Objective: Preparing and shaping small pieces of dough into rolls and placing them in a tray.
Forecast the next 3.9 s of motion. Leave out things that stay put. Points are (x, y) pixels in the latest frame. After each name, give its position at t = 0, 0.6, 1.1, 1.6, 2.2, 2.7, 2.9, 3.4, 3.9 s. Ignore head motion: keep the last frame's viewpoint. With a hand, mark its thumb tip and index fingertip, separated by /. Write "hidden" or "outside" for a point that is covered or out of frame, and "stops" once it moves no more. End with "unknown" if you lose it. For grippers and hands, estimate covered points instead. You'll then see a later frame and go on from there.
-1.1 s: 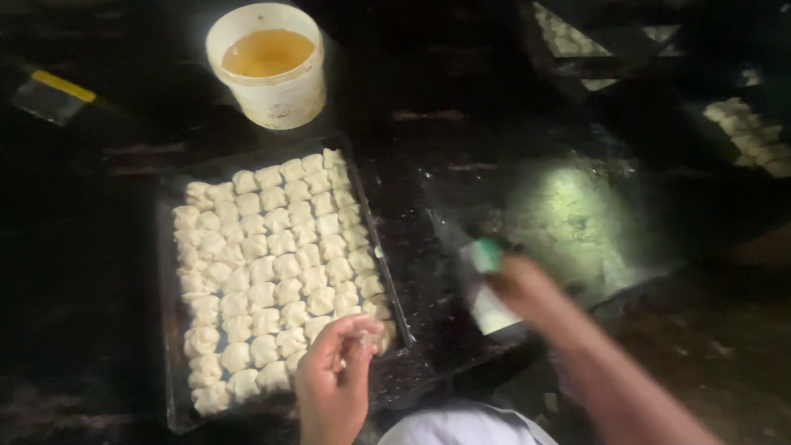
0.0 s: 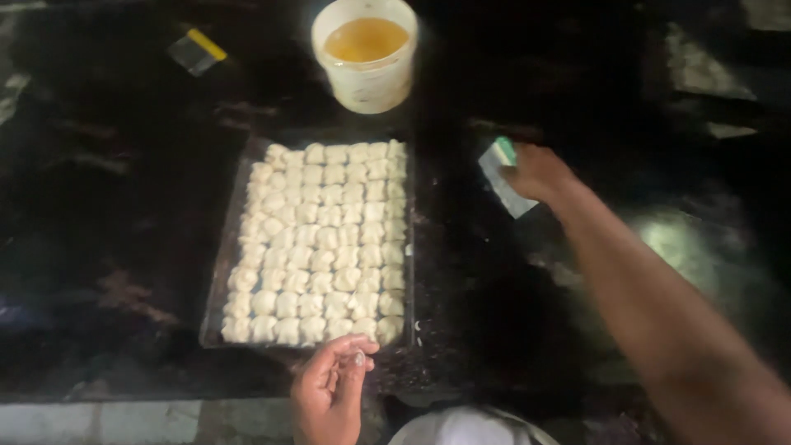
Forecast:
green-handled dough scraper: (506, 177) (443, 334) (475, 378) (435, 256) (339, 296) (459, 279) (487, 319) (643, 333) hidden
left hand: (361, 356)/(362, 339) (326, 345)/(332, 332) (371, 387)/(389, 333) (299, 404)/(350, 376) (223, 344)/(240, 267) (324, 323)/(306, 323) (330, 314)/(310, 263) (341, 351)/(318, 315) (317, 391)/(288, 373)
right hand: (500, 167)/(516, 153) (442, 333)/(454, 298) (482, 346)/(492, 338) (440, 238)/(439, 241) (335, 297)/(342, 296) (472, 269)/(476, 267) (494, 305)/(493, 305) (647, 287)/(659, 295) (453, 138)/(452, 108)

